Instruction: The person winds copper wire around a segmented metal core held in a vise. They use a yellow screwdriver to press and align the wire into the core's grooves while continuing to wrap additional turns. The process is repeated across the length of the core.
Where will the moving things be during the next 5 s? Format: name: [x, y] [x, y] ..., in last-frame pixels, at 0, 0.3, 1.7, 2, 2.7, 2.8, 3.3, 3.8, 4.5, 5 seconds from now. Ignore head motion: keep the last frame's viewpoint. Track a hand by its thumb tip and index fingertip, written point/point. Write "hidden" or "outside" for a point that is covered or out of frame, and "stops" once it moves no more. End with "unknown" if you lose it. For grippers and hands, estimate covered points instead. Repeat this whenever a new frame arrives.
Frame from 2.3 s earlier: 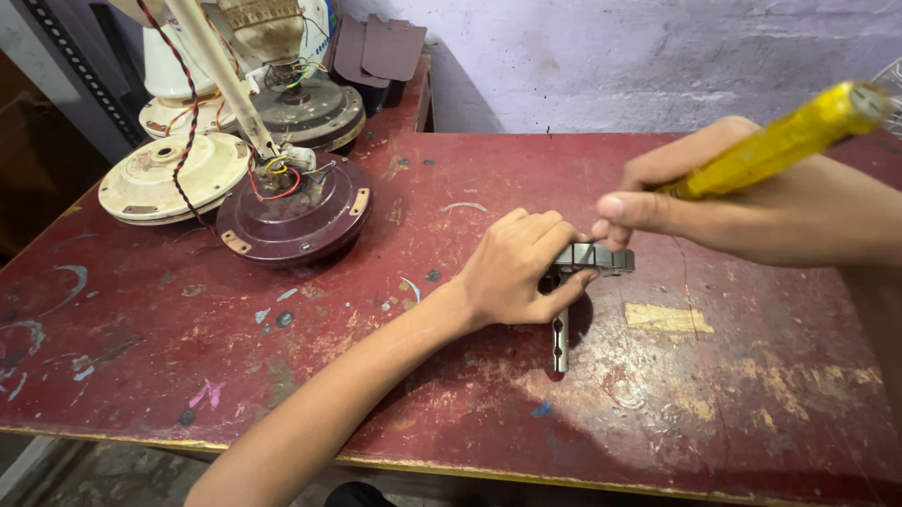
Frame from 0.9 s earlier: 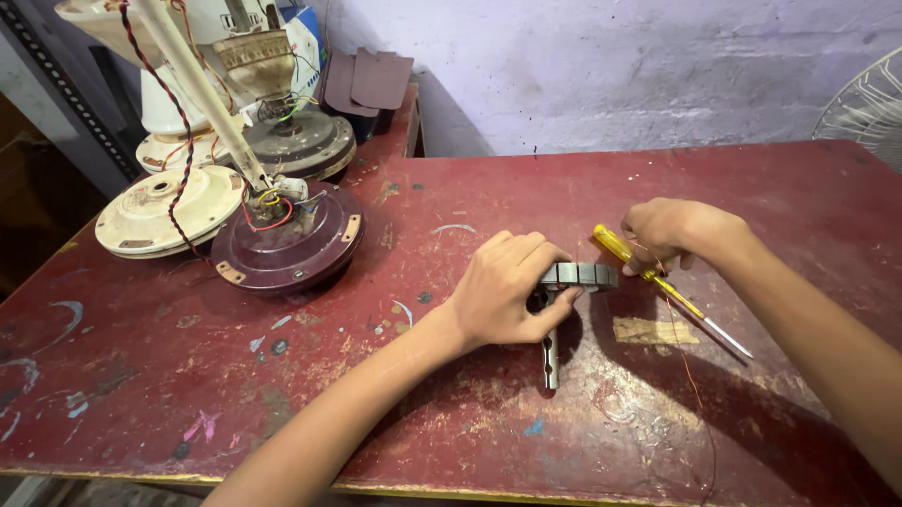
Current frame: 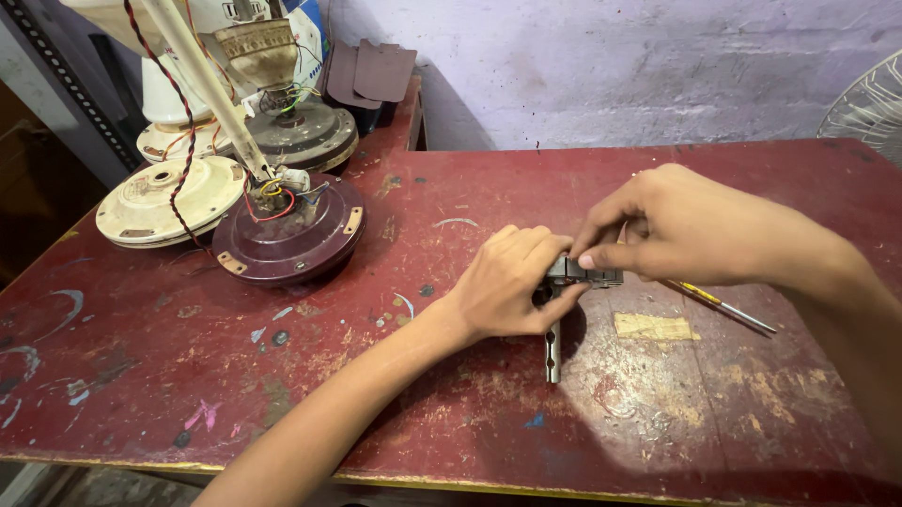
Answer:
thin copper wire: [691, 313] [717, 329] [577, 310] [610, 290] [738, 345] [721, 324] [701, 314] [721, 332] [733, 417] [743, 402]
left hand: [583, 292]/[570, 245] [583, 296]/[568, 261] [575, 296]/[561, 264] [573, 293]/[547, 266] [573, 292]/[548, 268] [572, 292]/[548, 267] [575, 294]/[558, 259] [579, 292]/[554, 245] [549, 298]/[558, 264] [559, 293]/[560, 259]
right hand: [596, 264]/[585, 256] [588, 289]/[584, 285] [621, 369]/[619, 377] [641, 306]/[659, 285] [591, 229]/[606, 220] [584, 232]/[597, 220] [573, 242]/[598, 230] [576, 259]/[586, 265] [596, 308]/[610, 310] [590, 330]/[595, 327]

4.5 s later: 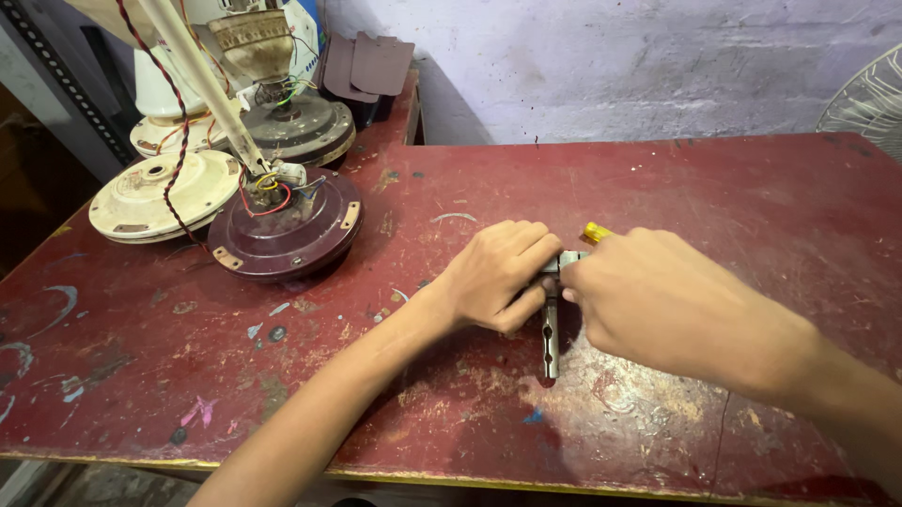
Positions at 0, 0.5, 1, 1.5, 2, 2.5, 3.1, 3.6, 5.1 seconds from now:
yellow screwdriver: [599, 234] [599, 234] [599, 234] [599, 234] [599, 234] [599, 234] [599, 234] [599, 234] [728, 285]
thin copper wire: [724, 408] [732, 394] [740, 381] [720, 325] [719, 322] [720, 319] [654, 295] [646, 292] [632, 320]
left hand: [543, 291]/[551, 256] [553, 285]/[554, 251] [565, 285]/[559, 247] [568, 291]/[557, 250] [568, 287]/[556, 255] [573, 286]/[555, 255] [566, 284]/[557, 250] [564, 284]/[564, 242] [564, 283]/[559, 251]
right hand: [590, 301]/[604, 303] [584, 323]/[589, 319] [624, 300]/[636, 303] [617, 271]/[632, 249] [630, 272]/[637, 270] [625, 271]/[629, 264] [568, 230]/[557, 227] [621, 200]/[634, 202] [713, 275]/[728, 248]

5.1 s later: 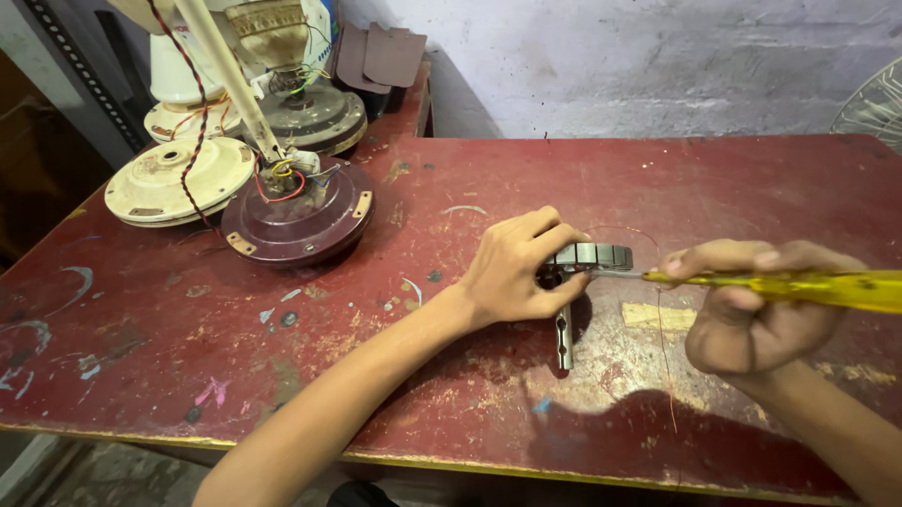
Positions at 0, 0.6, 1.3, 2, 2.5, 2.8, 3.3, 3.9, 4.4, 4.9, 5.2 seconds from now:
yellow screwdriver: [754, 283] [754, 272] [738, 263] [725, 266] [720, 247] [713, 268] [774, 215] [735, 191] [714, 198] [690, 181] [677, 212]
right hand: [739, 272]/[755, 246] [719, 271]/[760, 235] [687, 251]/[706, 247] [671, 256]/[691, 254] [673, 245]/[685, 244] [666, 270]/[687, 258] [802, 215]/[783, 202] [713, 185]/[716, 190] [674, 192]/[686, 197] [657, 188]/[666, 195] [644, 214]/[657, 216]

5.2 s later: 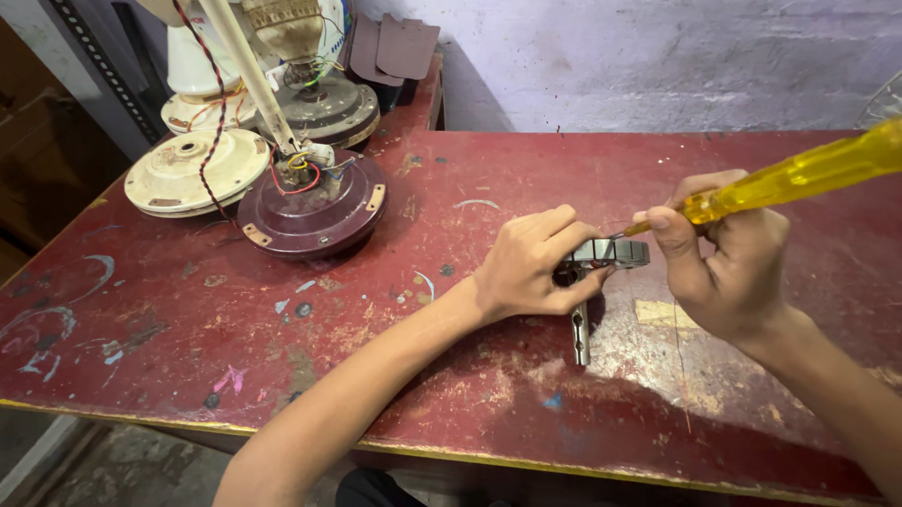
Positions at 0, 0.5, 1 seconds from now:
yellow screwdriver: [705, 207] [725, 179] [730, 194]
right hand: [664, 210]/[677, 211] [685, 181]/[691, 199] [692, 194]/[691, 208]

